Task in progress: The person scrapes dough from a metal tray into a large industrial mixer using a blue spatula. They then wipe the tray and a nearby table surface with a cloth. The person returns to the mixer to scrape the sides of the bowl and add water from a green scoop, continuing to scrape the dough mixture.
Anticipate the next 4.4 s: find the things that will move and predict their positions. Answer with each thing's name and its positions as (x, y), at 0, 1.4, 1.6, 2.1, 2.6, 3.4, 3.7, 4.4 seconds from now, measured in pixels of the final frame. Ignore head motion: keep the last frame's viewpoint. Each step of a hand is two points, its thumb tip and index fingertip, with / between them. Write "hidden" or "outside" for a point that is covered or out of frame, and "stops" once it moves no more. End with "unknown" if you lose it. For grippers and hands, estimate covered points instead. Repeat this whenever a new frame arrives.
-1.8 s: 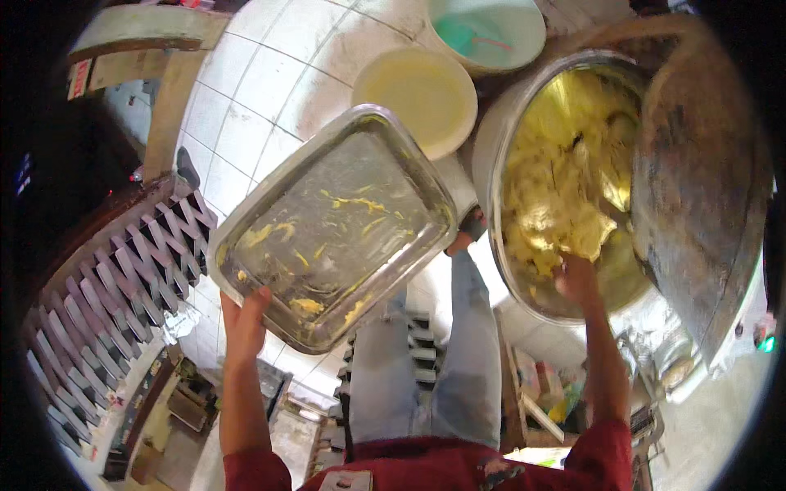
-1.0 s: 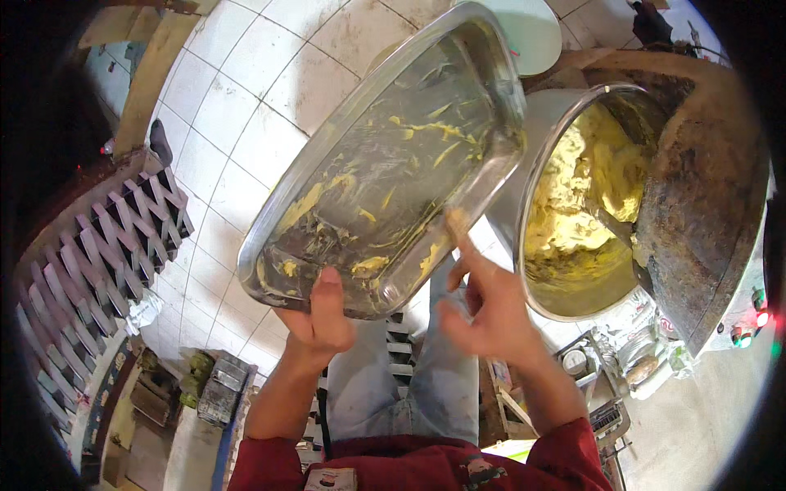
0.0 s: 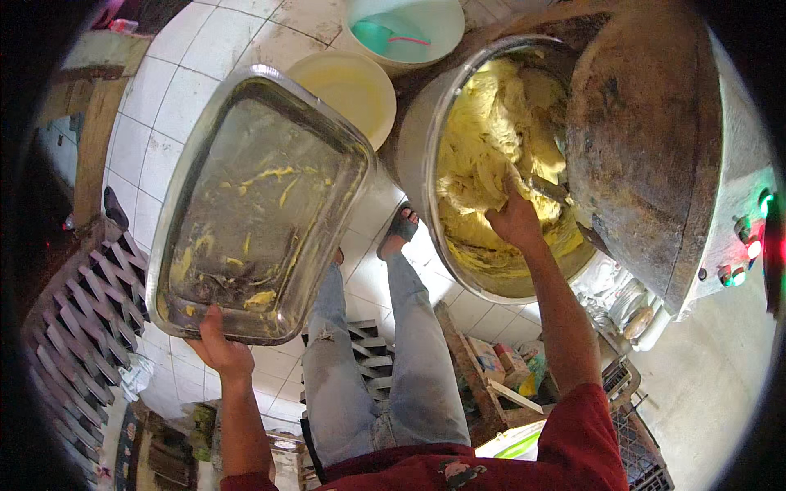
rectangular metal tray: (255, 206) (283, 261) (266, 290) (258, 324) (283, 264) (296, 268) (279, 257) (253, 251)
left hand: (213, 312)/(202, 303) (235, 347)/(226, 332) (203, 339)/(195, 306) (220, 314)/(226, 306) (226, 304)/(238, 284) (246, 314)/(260, 291) (239, 311)/(253, 290) (193, 340)/(181, 323)
right hand: (486, 217)/(501, 178) (375, 284)/(370, 233) (370, 303)/(352, 254) (325, 321)/(291, 280) (369, 322)/(375, 259) (313, 294)/(317, 218) (262, 334)/(246, 269) (479, 235)/(488, 193)

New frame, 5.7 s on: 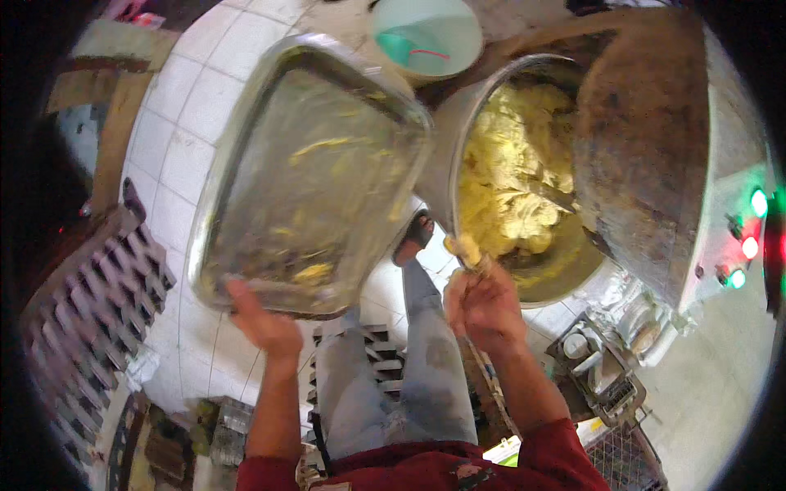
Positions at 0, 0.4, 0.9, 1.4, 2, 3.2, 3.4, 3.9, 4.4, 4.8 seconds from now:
rectangular metal tray: (307, 178) (287, 218) (289, 243) (293, 232) (322, 204) (306, 194) (309, 192) (297, 176) (276, 177) (302, 187)
left hand: (238, 289)/(238, 265) (228, 297)/(225, 280) (228, 308)/(223, 292) (227, 297)/(227, 284) (251, 295)/(248, 274) (264, 318)/(234, 293) (270, 308)/(243, 281) (301, 304)/(247, 293) (268, 307)/(233, 293) (298, 320)/(248, 306)
right hand: (473, 307)/(461, 241) (502, 231)/(506, 210) (535, 218)/(535, 218) (503, 217)/(507, 203) (360, 240)/(374, 158) (315, 294)/(304, 227) (331, 314)/(317, 249) (316, 323)/(323, 252) (382, 294)/(364, 239) (327, 335)/(309, 283)

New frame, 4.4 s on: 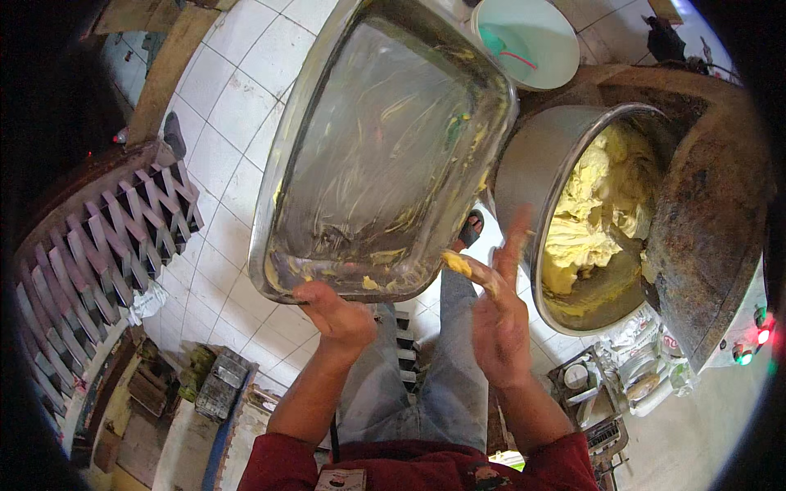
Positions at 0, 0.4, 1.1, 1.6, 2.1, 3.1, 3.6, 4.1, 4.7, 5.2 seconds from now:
rectangular metal tray: (378, 147) (406, 166) (441, 201) (447, 211) (432, 189) (450, 203) (423, 183) (369, 175) (396, 178) (423, 181)
left hand: (337, 286)/(300, 263) (369, 305)/(318, 281) (375, 304)/(370, 262) (382, 298)/(394, 284) (388, 304)/(325, 289) (423, 321)/(403, 284) (414, 297)/(398, 269) (381, 292)/(366, 276) (367, 298)/(352, 266) (403, 312)/(386, 280)
right hand: (481, 301)/(477, 243) (420, 334)/(402, 272) (419, 305)/(407, 239) (457, 336)/(411, 263) (417, 375)/(409, 298) (404, 397)/(366, 312) (361, 394)/(355, 307) (440, 334)/(435, 272) (431, 353)/(424, 282) (474, 316)/(488, 249)

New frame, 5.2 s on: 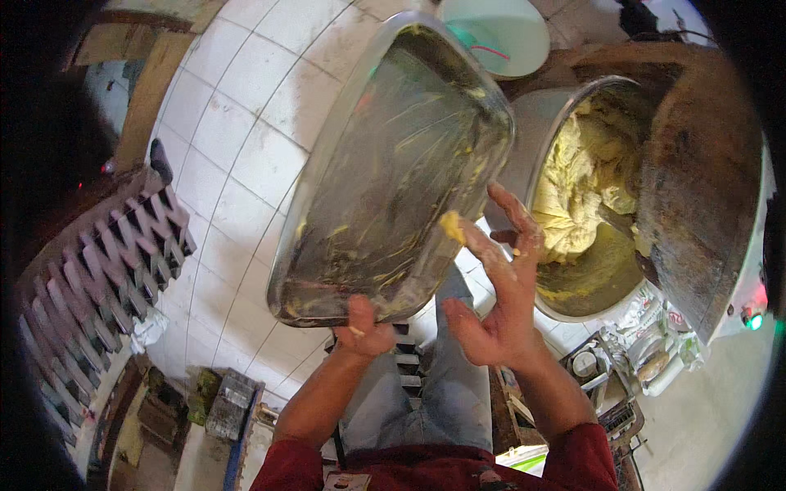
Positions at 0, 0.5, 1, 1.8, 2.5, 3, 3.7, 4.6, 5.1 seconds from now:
rectangular metal tray: (393, 174) (372, 189) (357, 198) (363, 217) (392, 219) (549, 399) (533, 475) (523, 469) (523, 469)
cream plastic spatula: hidden hidden hidden hidden hidden (497, 447) (497, 447) (494, 422) (534, 389)
left hand: (388, 310)/(365, 278) (307, 289)/(309, 265) (299, 280)/(305, 262) (315, 290)/(310, 266) (300, 285)/(291, 254) (477, 404)/(483, 338) (543, 470)/(546, 458) (524, 423)/(530, 416) (567, 370)/(569, 364)
right hand: (454, 304)/(459, 232) (507, 295)/(507, 208) (551, 324)/(526, 262) (563, 239)/(570, 216) (543, 295)/(550, 277) (489, 412)/(490, 403) (477, 443)/(475, 440) (499, 426)/(488, 429) (488, 437)/(477, 434)

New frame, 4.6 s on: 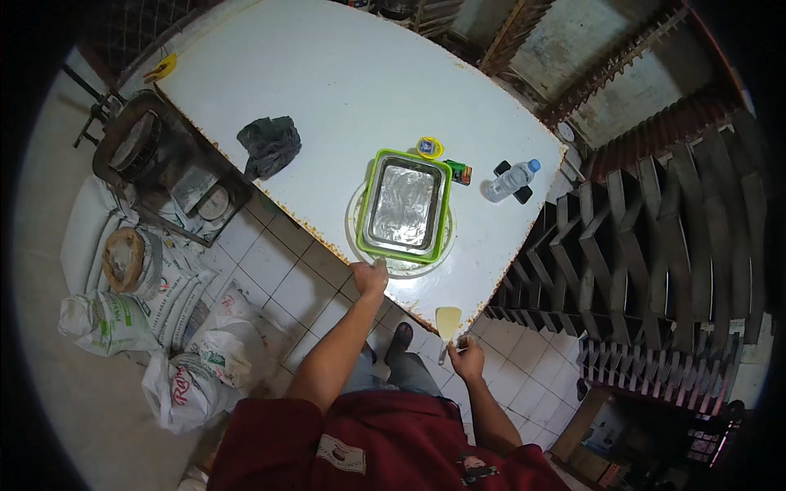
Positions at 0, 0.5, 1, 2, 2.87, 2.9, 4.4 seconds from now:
rectangular metal tray: (404, 204) (404, 204) (404, 204) (404, 204) (404, 204) (398, 220) (274, 472)
green plastic tray: (404, 207) (404, 207) (404, 207) (404, 207) (404, 207) (401, 224) (280, 452)
round white bucket lid: (400, 225) (400, 225) (400, 225) (400, 225) (400, 225) (396, 240) (286, 455)
cream plastic spatula: (447, 329) (367, 308) (367, 308) (327, 298) (418, 240) (417, 236) (271, 438)
left hand: (381, 262)/(368, 266) (344, 354)/(337, 353) (289, 392)/(284, 391) (301, 445)/(302, 447) (359, 253)/(348, 244) (361, 242)/(347, 233) (317, 477)/(317, 480)
right hand: (452, 346)/(464, 345) (463, 325)/(474, 334) (422, 365)/(425, 362) (333, 307)/(335, 309) (448, 254)/(452, 250) (452, 249)/(457, 246) (266, 432)/(260, 425)

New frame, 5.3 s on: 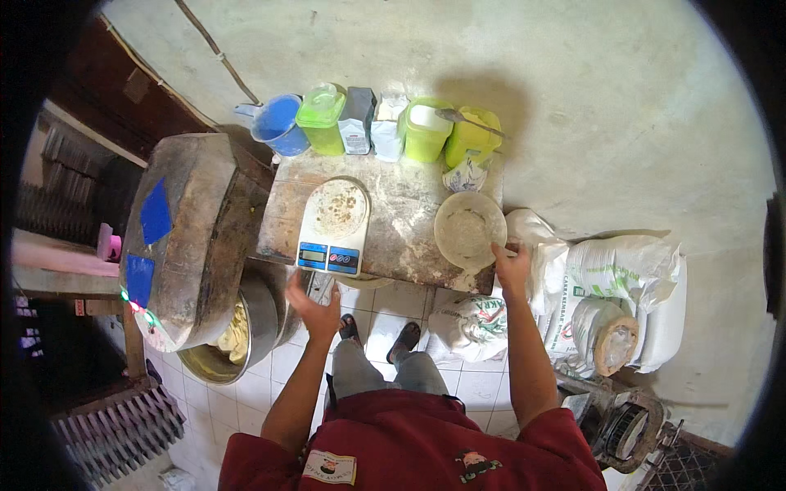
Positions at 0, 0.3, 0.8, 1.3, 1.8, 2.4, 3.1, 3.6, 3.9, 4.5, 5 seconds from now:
white and blue kitchen scale: (334, 225) (330, 226) (332, 233) (289, 218) (291, 223) stops
translucent plastic bowl: (470, 230) (418, 242) (342, 213) (292, 192) stops
dark gray cloth: outside outside outside outside outside outside outside outside outside (489, 350) (486, 322)
left hand: (334, 286)/(300, 272) (344, 274)/(298, 250) (323, 281)/(291, 244) (286, 258)/(255, 222) (281, 258)/(247, 230) (341, 431)/(330, 439) outside outside outside (419, 428)/(391, 383) (417, 392)/(399, 357)
right hand: (499, 248)/(506, 246) (444, 255)/(448, 252) (378, 228)/(378, 230) (328, 209)/(335, 217) (346, 217)/(357, 212) (397, 291)/(393, 284) (354, 415)/(350, 406) outside outside (491, 362)/(500, 332) (480, 329)/(495, 291)

